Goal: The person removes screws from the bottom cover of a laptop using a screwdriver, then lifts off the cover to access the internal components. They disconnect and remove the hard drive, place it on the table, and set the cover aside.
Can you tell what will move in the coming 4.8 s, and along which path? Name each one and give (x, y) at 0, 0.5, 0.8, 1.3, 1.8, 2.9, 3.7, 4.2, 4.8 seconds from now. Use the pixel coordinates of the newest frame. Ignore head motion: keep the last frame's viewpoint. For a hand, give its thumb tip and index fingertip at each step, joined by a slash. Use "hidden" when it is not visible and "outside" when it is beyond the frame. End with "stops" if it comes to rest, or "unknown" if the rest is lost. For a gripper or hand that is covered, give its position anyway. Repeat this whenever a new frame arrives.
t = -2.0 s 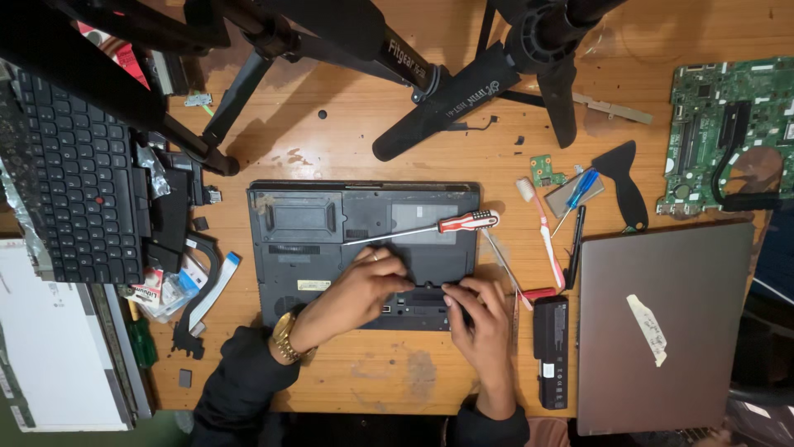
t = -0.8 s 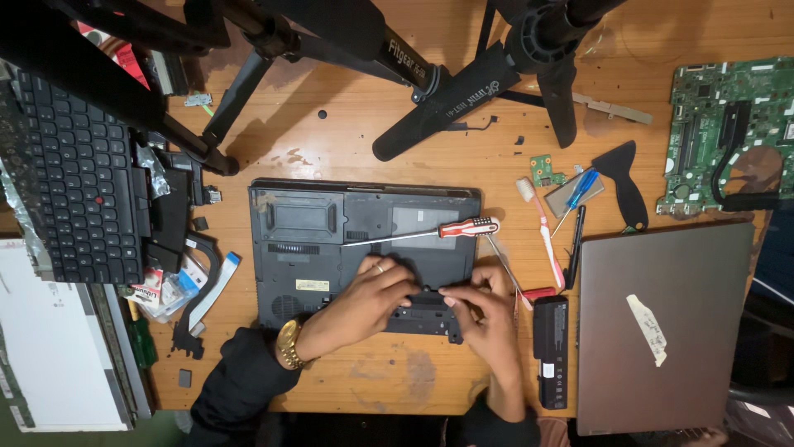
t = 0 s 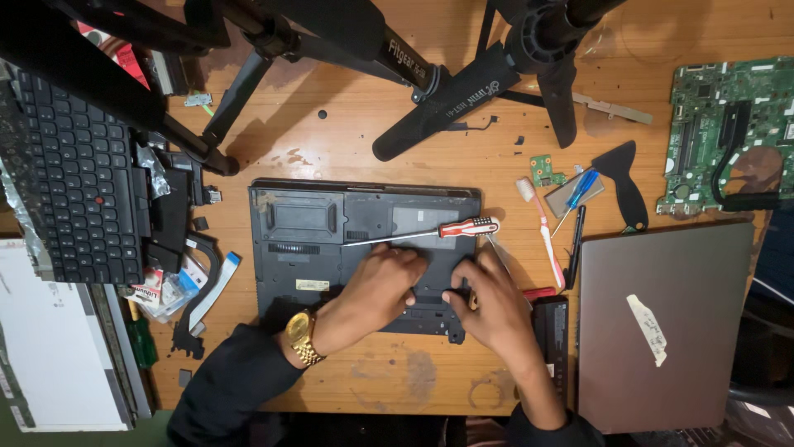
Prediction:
red and white screwdriver: (437, 232) (437, 232) (437, 232) (440, 259) (461, 331) (453, 342) (430, 349) (439, 347) (439, 344)
left hand: (410, 296)/(415, 279) (397, 293)/(399, 289) (396, 277)/(396, 268) (378, 257)/(388, 248) (430, 301)/(434, 298) (421, 301)/(435, 302) (425, 311)/(427, 312) (432, 315)/(433, 309) (426, 312)/(427, 303)
right hand: (445, 297)/(461, 282) (526, 323)/(529, 319) (503, 319)/(518, 304) (485, 278)/(510, 260) (437, 323)/(439, 314) (428, 331)/(434, 318) (418, 348)/(423, 330) (416, 335)/(437, 325) (430, 328)/(437, 325)

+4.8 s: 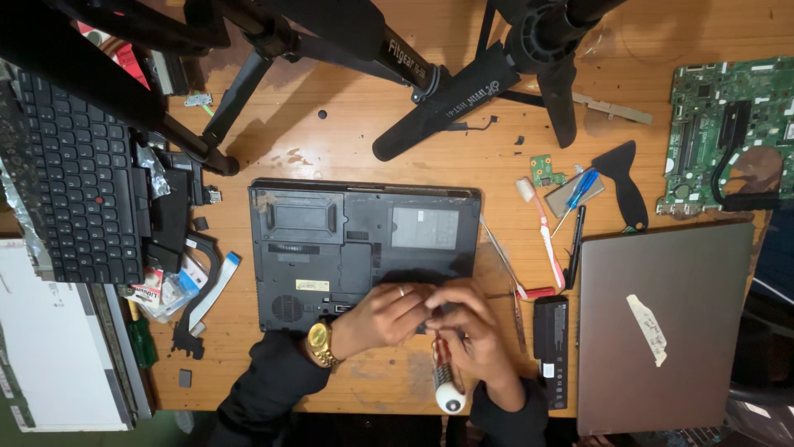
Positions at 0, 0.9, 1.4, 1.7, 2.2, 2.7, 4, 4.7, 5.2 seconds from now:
red and white screwdriver: (439, 343) (464, 365) (450, 366) (449, 376) (450, 373) (449, 378) (499, 297) (479, 272) (503, 269)
left hand: (426, 311)/(428, 302) (433, 319)/(439, 309) (443, 318)/(443, 307) (436, 335)/(433, 320) (436, 330)/(434, 321) (440, 326)/(444, 316) (266, 278)/(288, 265) (279, 270)/(286, 260) (282, 271)/(285, 260)
right hand: (430, 326)/(438, 324) (425, 360)/(442, 344) (443, 387)/(440, 368) (436, 393)/(440, 363) (427, 382)/(436, 365) (430, 379)/(436, 370) (493, 311)/(501, 298) (525, 298)/(526, 297) (499, 304)/(503, 300)

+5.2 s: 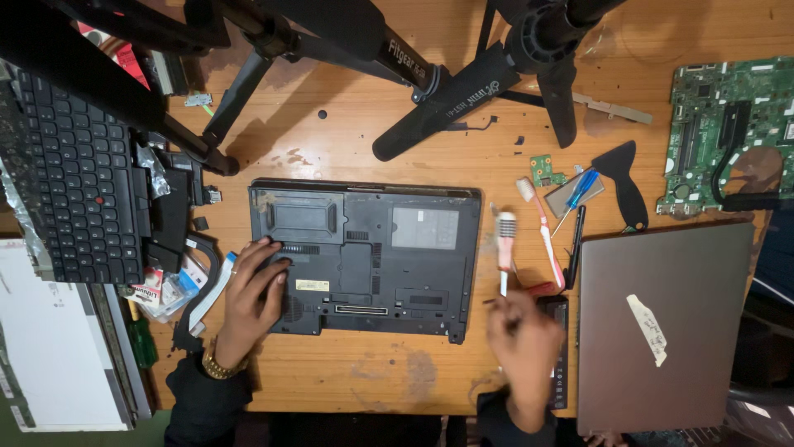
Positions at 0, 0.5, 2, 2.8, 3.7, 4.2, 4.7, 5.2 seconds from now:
red and white screwdriver: (504, 271) (392, 344) (311, 329) (320, 328) (304, 326) (324, 323) (327, 312) (311, 325)
left hand: (282, 272)/(286, 262) (284, 274)/(287, 262) (341, 294)/(331, 284) (337, 292)/(326, 282) (337, 294)/(322, 282) (339, 290)/(330, 272) (336, 288)/(331, 279) (327, 280)/(320, 282)
right hand: (500, 305)/(503, 301) (361, 319)/(370, 312) (319, 301)/(319, 302) (334, 298)/(323, 300) (320, 316)/(319, 301) (328, 299)/(323, 301) (334, 290)/(320, 288) (333, 293)/(323, 287)

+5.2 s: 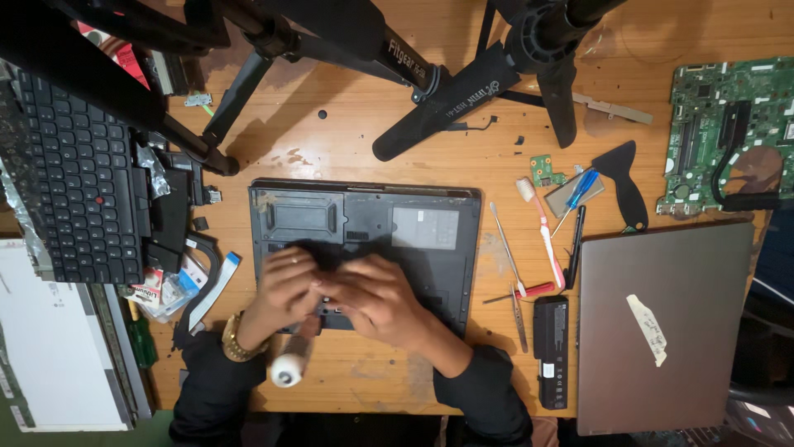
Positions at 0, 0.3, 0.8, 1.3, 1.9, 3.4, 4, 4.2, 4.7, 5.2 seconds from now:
red and white screwdriver: (309, 324) (287, 239) (342, 223) (342, 218) (342, 216) (346, 213) stops
left hand: (325, 279)/(319, 282) (297, 257)/(286, 265) (311, 250)/(298, 258) stops
right hand: (331, 292)/(321, 286) (355, 282)/(335, 254) (332, 302)/(337, 268) (339, 283)/(330, 262) (337, 279)/(330, 259) (353, 325)/(356, 261) (395, 377)/(413, 339) (427, 345)/(427, 323) (357, 344)/(381, 298) (403, 272)/(426, 235)

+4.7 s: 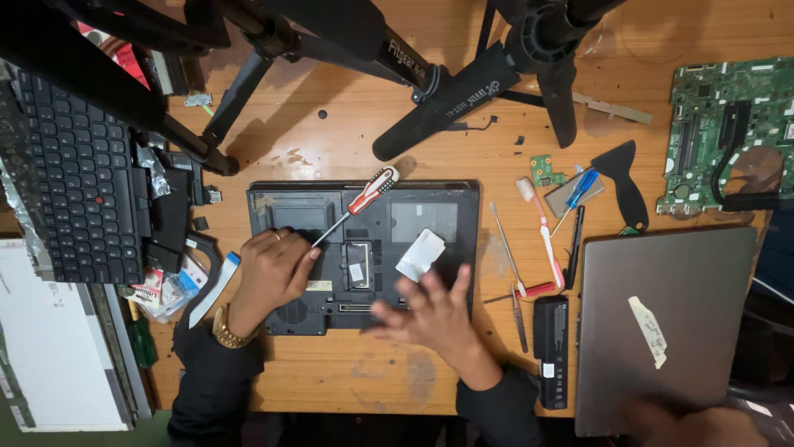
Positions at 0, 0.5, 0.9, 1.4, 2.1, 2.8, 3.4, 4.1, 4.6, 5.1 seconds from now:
small black cover panel with silver underside: (421, 253) (421, 250) (403, 263) (380, 276) (356, 273) (356, 272) (360, 272) (357, 267) stops
right hand: (359, 344)/(383, 299) (404, 273)/(428, 235) (387, 290)/(408, 260) (407, 293)/(391, 273) (377, 271)/(346, 265) (369, 277)/(346, 278) (372, 276)/(350, 276) (345, 291)/(339, 266) (354, 286)/(340, 268) (363, 281)/(341, 269)

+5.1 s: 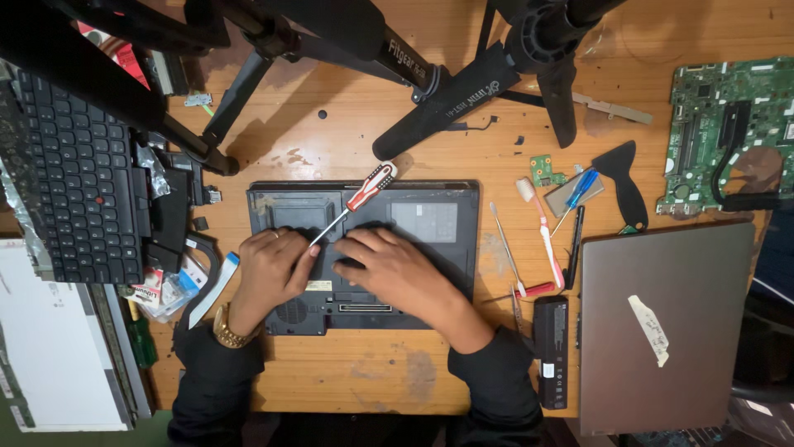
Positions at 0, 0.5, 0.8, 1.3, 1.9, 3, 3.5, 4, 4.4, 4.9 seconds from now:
red and white screwdriver: (347, 211) (348, 211) (348, 211) (348, 211) (347, 211) (424, 276) (462, 257) (450, 256) (445, 265) (380, 351)
left hand: (315, 245)/(304, 252) (316, 245)/(304, 252) (315, 246)/(304, 252) (315, 246)/(304, 252) (316, 245)/(303, 254) (354, 299)/(341, 271) (358, 297)/(343, 238) (354, 296)/(346, 237) (353, 300)/(342, 238) (342, 284)/(343, 242)
right hand: (362, 280)/(340, 268) (358, 279)/(335, 266) (341, 302)/(331, 269) (355, 295)/(341, 265) (351, 292)/(341, 264) (423, 283)/(410, 279) (484, 262)/(454, 256) (472, 259)/(442, 257) (455, 274)/(432, 264) (357, 357)/(374, 337)

